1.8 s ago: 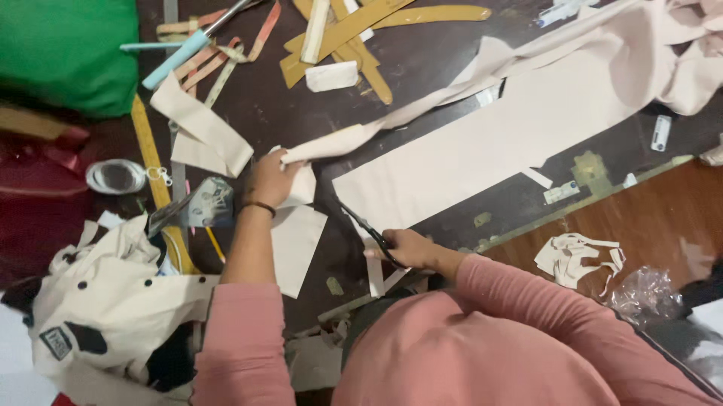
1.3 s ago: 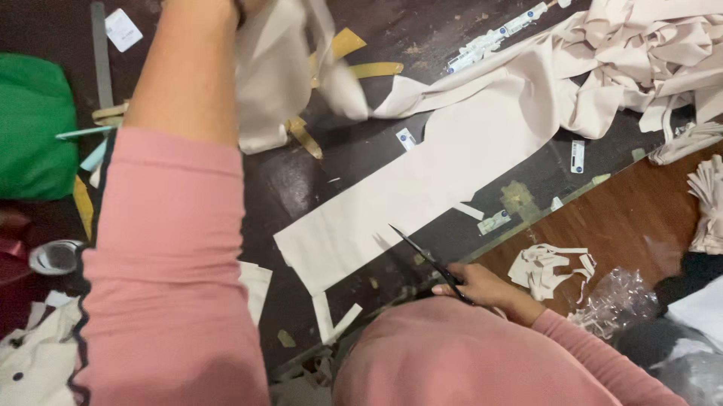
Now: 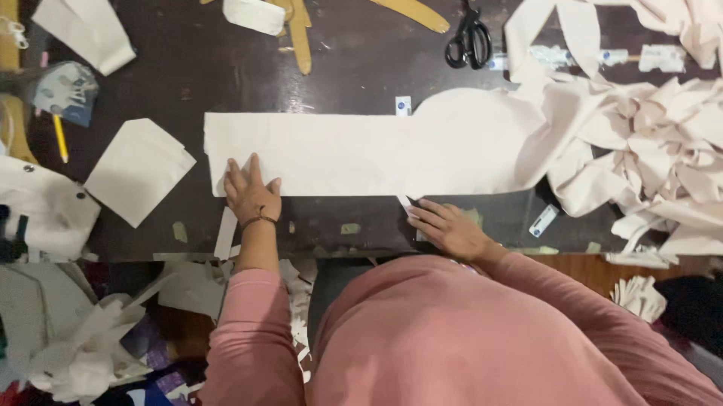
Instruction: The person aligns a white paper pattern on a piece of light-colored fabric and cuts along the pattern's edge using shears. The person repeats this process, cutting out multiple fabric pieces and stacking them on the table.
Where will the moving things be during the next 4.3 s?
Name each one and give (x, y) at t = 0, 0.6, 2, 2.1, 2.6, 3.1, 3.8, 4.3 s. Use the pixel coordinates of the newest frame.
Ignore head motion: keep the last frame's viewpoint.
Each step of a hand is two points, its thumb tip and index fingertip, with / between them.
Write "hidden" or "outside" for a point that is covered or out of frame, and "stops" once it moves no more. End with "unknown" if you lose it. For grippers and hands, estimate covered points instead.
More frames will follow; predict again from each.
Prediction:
long cream fabric panel: (390, 152) (390, 152) (367, 152) (359, 154) (421, 138) (431, 138) (434, 145) (434, 142)
thin cream fabric scrap: (406, 204) (416, 197) (496, 207) stops
left hand: (277, 180)/(253, 158) (277, 181)/(252, 158) (222, 195)/(214, 196) (222, 195)/(217, 193) (292, 221)/(294, 207) (306, 189)/(294, 179) (308, 187)/(301, 186) (314, 188)/(302, 183)
right hand: (424, 230)/(412, 221) (417, 219)/(412, 198) (250, 217)/(240, 194) (226, 221)/(216, 187) (359, 180)/(375, 168) (388, 172)/(388, 178) (397, 178)/(401, 179) (403, 179)/(407, 179)

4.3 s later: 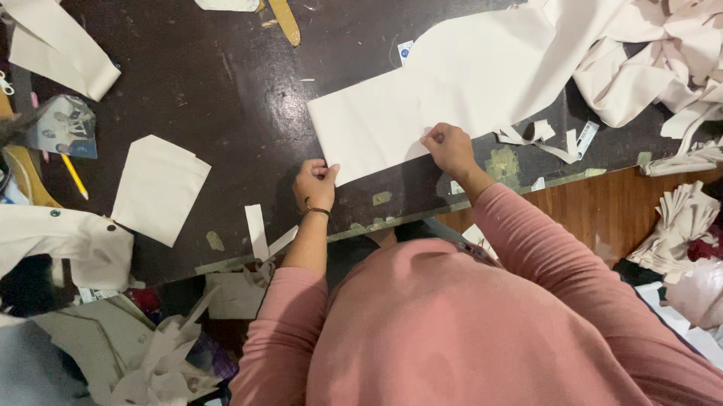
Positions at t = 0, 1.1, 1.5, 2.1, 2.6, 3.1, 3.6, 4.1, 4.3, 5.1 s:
long cream fabric panel: (452, 90) (434, 87) (440, 83) (408, 73) (416, 110) (417, 103) (423, 103) stops
white pocket pattern piece: (163, 191) (163, 191) (163, 191) (163, 191) (163, 191) (163, 191) (173, 186) (184, 168) (188, 165) (263, 183)
left hand: (337, 168)/(323, 166) (315, 166)/(303, 164) (314, 166)/(304, 167) (264, 160)/(256, 164) (274, 179)/(265, 178) (278, 193)/(272, 165) (165, 218)/(135, 225) (199, 218)/(179, 210) (194, 216)/(187, 212) (227, 239)/(228, 235)
right hand: (426, 137)/(429, 137) (413, 139)/(416, 139) (545, 157)/(550, 158) (580, 33)/(595, 46) (396, 156)/(399, 154) (376, 161)/(381, 160) (361, 171)/(371, 170) (328, 184)/(332, 178) (326, 190)/(330, 185) (281, 168)/(282, 152)

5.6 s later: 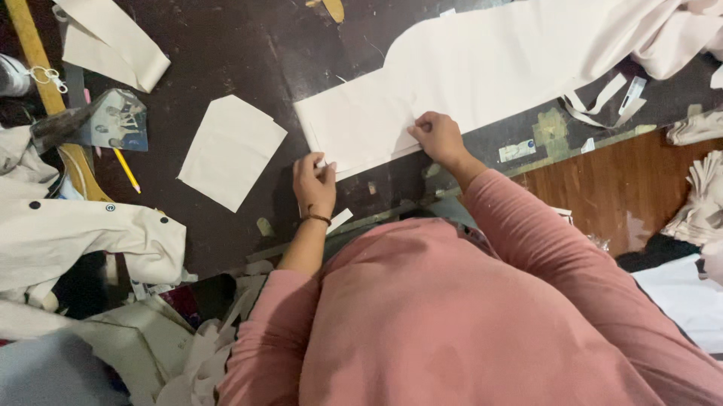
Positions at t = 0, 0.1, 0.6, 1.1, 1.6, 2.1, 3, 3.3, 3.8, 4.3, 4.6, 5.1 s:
left hand: (332, 165)/(321, 156) (327, 166)/(316, 158) (322, 168)/(313, 162) (313, 155)/(300, 151) (316, 158)/(302, 153) (322, 169)/(305, 161) (323, 181)/(306, 170) (324, 181)/(309, 172) (327, 179)/(313, 173) (324, 166)/(315, 150) stops
right hand: (412, 128)/(417, 123) (414, 129)/(418, 123) (418, 125)/(424, 122) (429, 121)/(434, 118) (412, 137)/(418, 133) (412, 135)/(416, 131) (423, 141)/(427, 138) (412, 143)/(417, 141) stops

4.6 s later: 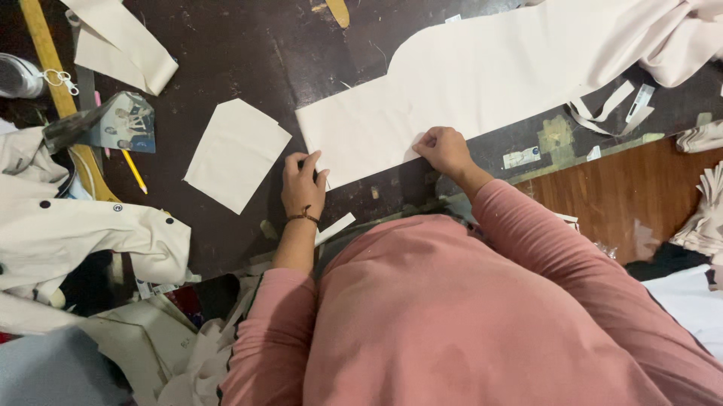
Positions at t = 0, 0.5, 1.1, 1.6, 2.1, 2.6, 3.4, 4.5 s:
black shears: hidden hidden outside outside (463, 216) (445, 199) (440, 192) (432, 171)
left hand: (327, 172)/(318, 154) (324, 170)/(318, 153) (305, 201)/(307, 192) (356, 195)/(355, 182) (394, 163)/(399, 133) (393, 158)/(399, 133) (394, 158)/(398, 128) (393, 159)/(406, 127)
right hand: (419, 146)/(421, 145) (418, 147)/(422, 145) outside outside/(485, 4) (461, 239)/(472, 237) (432, 226)/(449, 233) (426, 215)/(439, 224) (420, 193)/(438, 205)

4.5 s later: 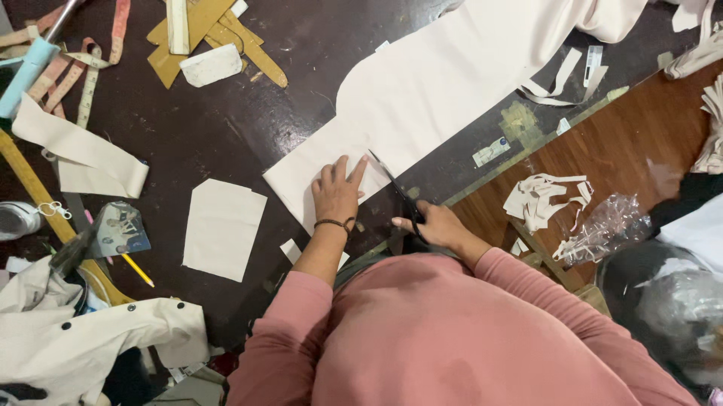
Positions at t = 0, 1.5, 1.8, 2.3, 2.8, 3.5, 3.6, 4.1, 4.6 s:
black shears: (401, 194) (407, 150) (395, 149) (382, 126) (375, 127) (355, 139) (349, 142) (335, 155) (325, 162)
left hand: (361, 192)/(365, 160) (356, 197)/(357, 160) (356, 198)/(356, 162) (350, 194)/(347, 166) (357, 197)/(336, 171) stops
right hand: (394, 220)/(418, 223) (416, 175)/(434, 164) (406, 175)/(424, 162) (398, 145)/(408, 127) (398, 140)/(398, 119) (379, 149)/(385, 126) (372, 159)/(378, 133) (358, 157)/(359, 146) (346, 172)/(347, 152)

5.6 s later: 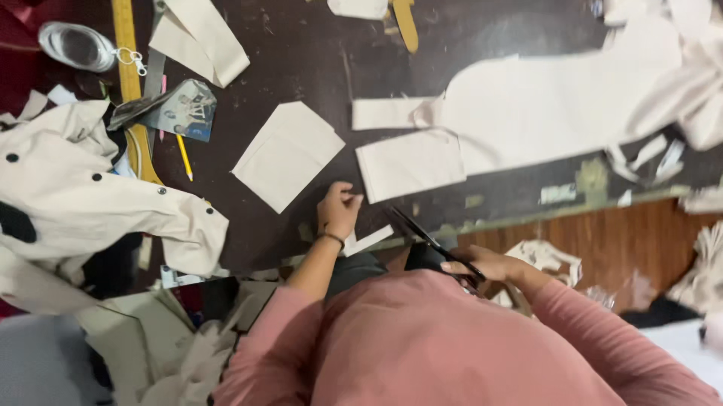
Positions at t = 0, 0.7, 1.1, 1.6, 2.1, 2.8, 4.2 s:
black shears: (435, 245) (387, 240) (388, 237) (382, 222) (376, 206) (397, 237) (347, 169)
pocket-shaped cream fabric piece: (409, 167) (412, 167) (411, 166) (407, 169) (399, 164) (363, 154) (363, 154)
left hand: (359, 198)/(351, 189) (372, 194)/(357, 183) (371, 195)/(357, 186) (366, 197)/(351, 188) (365, 199)/(352, 188) (382, 247)/(364, 256) (352, 208)/(354, 193)
right hand: (439, 267)/(454, 275) (376, 256)/(384, 265) (380, 258)/(393, 268) (370, 243)/(385, 256) (363, 224)/(378, 238) (384, 256)/(406, 254) (350, 195)/(354, 175)

